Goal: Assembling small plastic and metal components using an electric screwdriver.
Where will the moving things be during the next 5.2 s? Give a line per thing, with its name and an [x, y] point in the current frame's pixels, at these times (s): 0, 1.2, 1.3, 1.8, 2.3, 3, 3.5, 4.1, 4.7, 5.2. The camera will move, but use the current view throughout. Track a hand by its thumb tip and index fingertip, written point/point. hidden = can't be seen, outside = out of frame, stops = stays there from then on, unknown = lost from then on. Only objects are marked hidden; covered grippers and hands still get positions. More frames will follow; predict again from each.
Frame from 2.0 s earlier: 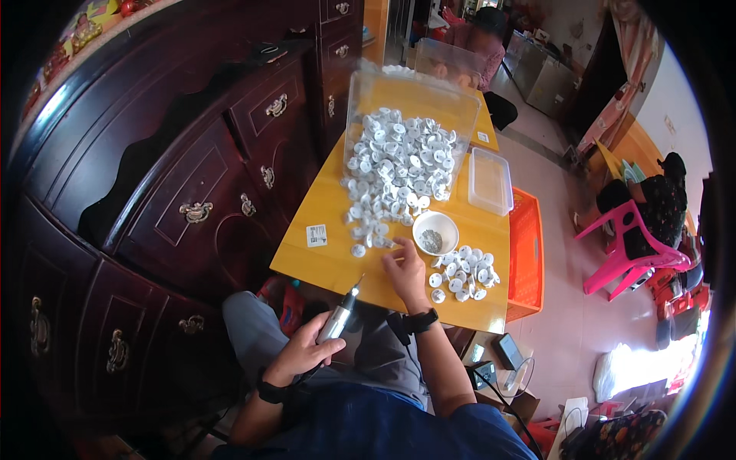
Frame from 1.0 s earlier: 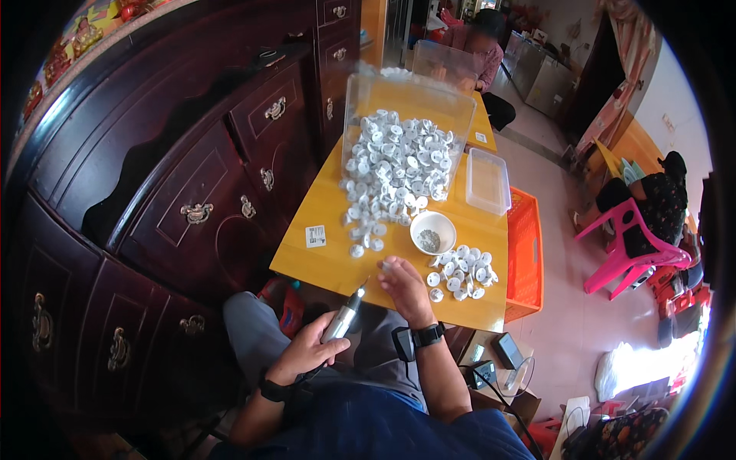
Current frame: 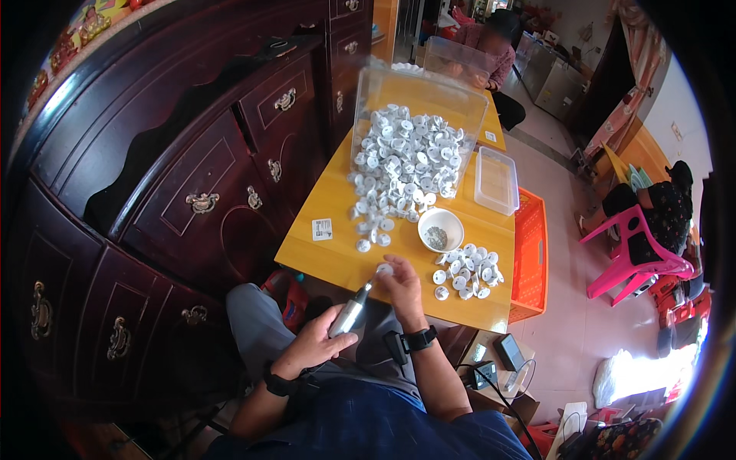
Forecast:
right hand: [381, 271]/[382, 263] [377, 275]/[377, 269] [377, 276]/[378, 270] [376, 277]/[377, 272] [406, 271]/[406, 264] [448, 238]/[448, 232] [429, 232]/[432, 232] [429, 224]/[433, 227] [440, 227]/[441, 224] [431, 234]/[435, 231]

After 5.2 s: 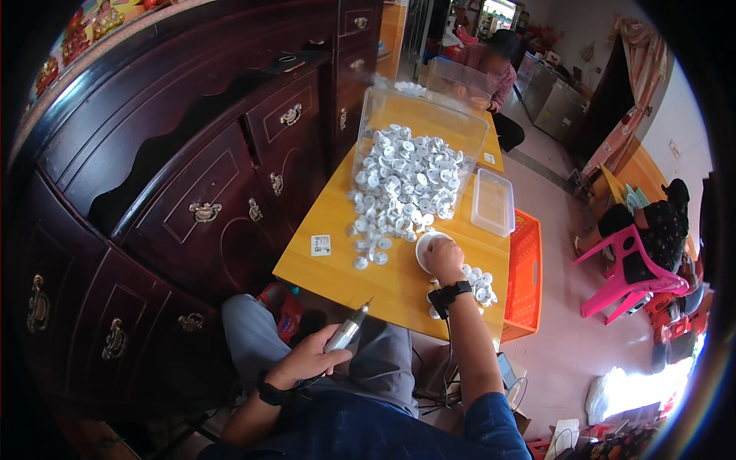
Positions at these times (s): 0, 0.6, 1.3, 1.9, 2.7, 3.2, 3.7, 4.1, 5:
right hand: [427, 253]/[430, 250] [425, 248]/[433, 246] [431, 241]/[436, 240] [387, 276]/[388, 272] [376, 292]/[375, 284] [378, 293]/[376, 284] [380, 292]/[378, 279] [376, 296]/[373, 286] [372, 296]/[364, 279]

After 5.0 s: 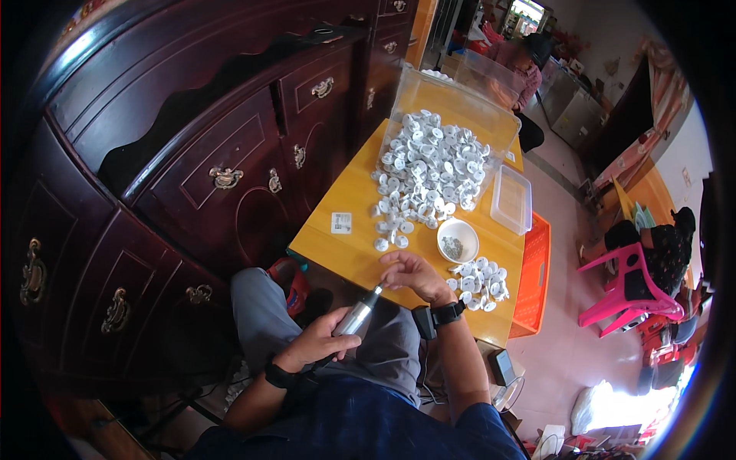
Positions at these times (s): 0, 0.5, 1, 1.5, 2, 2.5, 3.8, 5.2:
round white plastic cap: [401, 242] [401, 242] [405, 246] [396, 263] [391, 267] [390, 267] [387, 271] hidden
left hand: [361, 340]/[364, 315] [355, 335]/[359, 311] [357, 335]/[360, 311] [365, 332]/[363, 307] [367, 326]/[363, 303] [366, 326]/[362, 304] [362, 319]/[363, 306] [358, 329]/[359, 317]
right hand: [390, 279]/[383, 262] [406, 246]/[406, 235] [410, 248]/[407, 240] [394, 262]/[393, 255] [388, 267]/[389, 260] [387, 267]/[388, 262] [386, 271]/[386, 265] [443, 241]/[448, 238]

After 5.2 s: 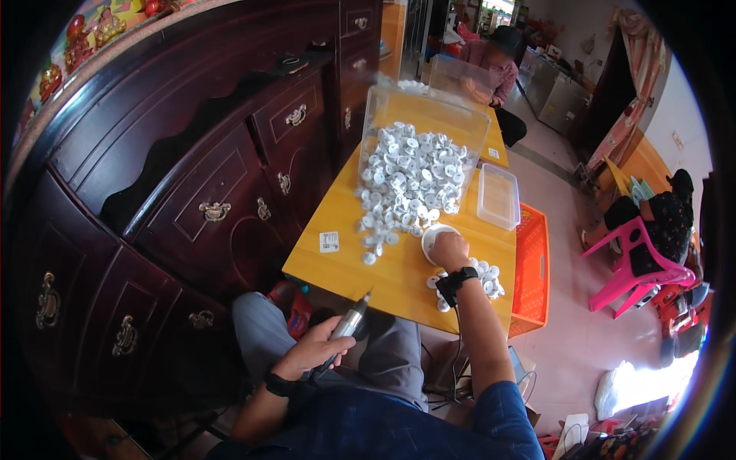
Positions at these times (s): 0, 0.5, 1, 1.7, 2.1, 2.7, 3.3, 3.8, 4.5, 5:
round white plastic cap: [369, 259] [369, 259] [369, 259] [369, 259] [369, 259] [369, 259] [374, 256] [382, 273] [376, 280] [376, 281]
left hand: [353, 341]/[354, 329] [354, 342]/[356, 329] [357, 346]/[358, 320] [353, 350]/[354, 323] [351, 351]/[351, 321] [347, 344]/[346, 319] [343, 341]/[341, 316] [353, 342]/[351, 317] stops
right hand: [434, 248]/[439, 244] [445, 239]/[448, 237] [396, 273]/[392, 271] [384, 286]/[383, 278] [379, 289]/[377, 283] [377, 270]/[377, 258] [374, 261]/[374, 257] [381, 275]/[380, 266] [372, 279]/[370, 274] [373, 280]/[373, 274]

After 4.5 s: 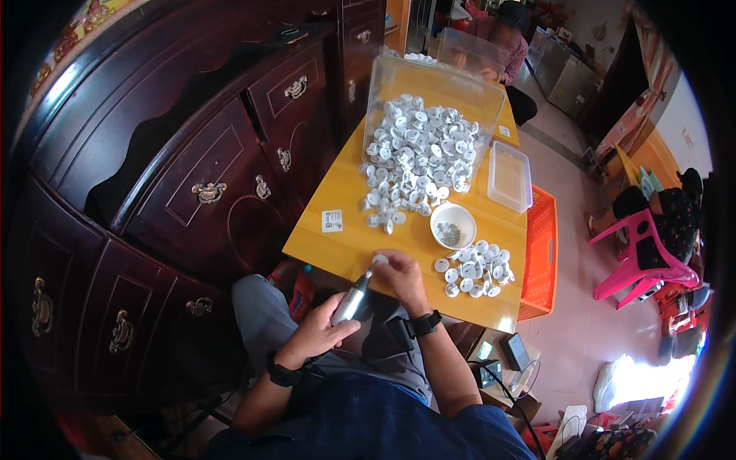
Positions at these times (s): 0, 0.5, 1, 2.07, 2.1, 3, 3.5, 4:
right hand: [377, 260]/[374, 254] [378, 261]/[378, 255] [377, 263]/[377, 256] [375, 266]/[376, 258] [375, 266]/[376, 258] [453, 241]/[454, 232] [446, 230]/[450, 225] [444, 224]/[451, 219]

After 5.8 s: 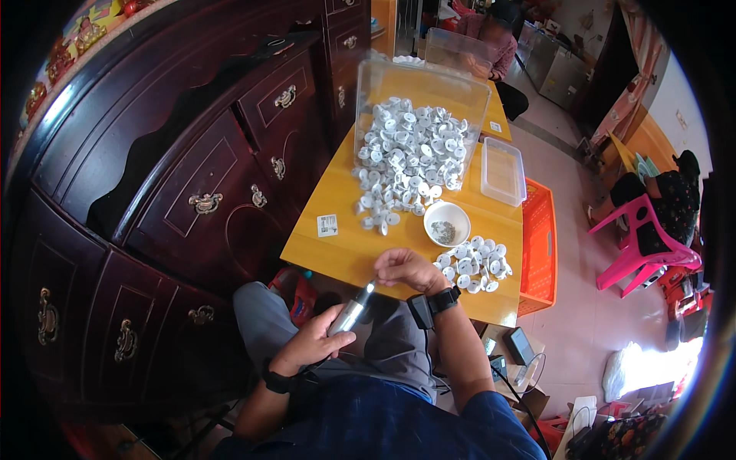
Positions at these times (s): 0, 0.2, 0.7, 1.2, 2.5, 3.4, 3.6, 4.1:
round white plastic cap: [383, 229] [383, 229] [384, 230] hidden [378, 267] stops
left hand: [355, 338]/[354, 309] [355, 339]/[355, 310] [351, 330]/[349, 304] [349, 330]/[348, 305] [358, 328]/[354, 303] [357, 327]/[355, 305] stops
right hand: [382, 272]/[377, 267] [383, 275]/[378, 268] [385, 239]/[383, 229] [390, 234]/[389, 230] [377, 266]/[378, 261] stops

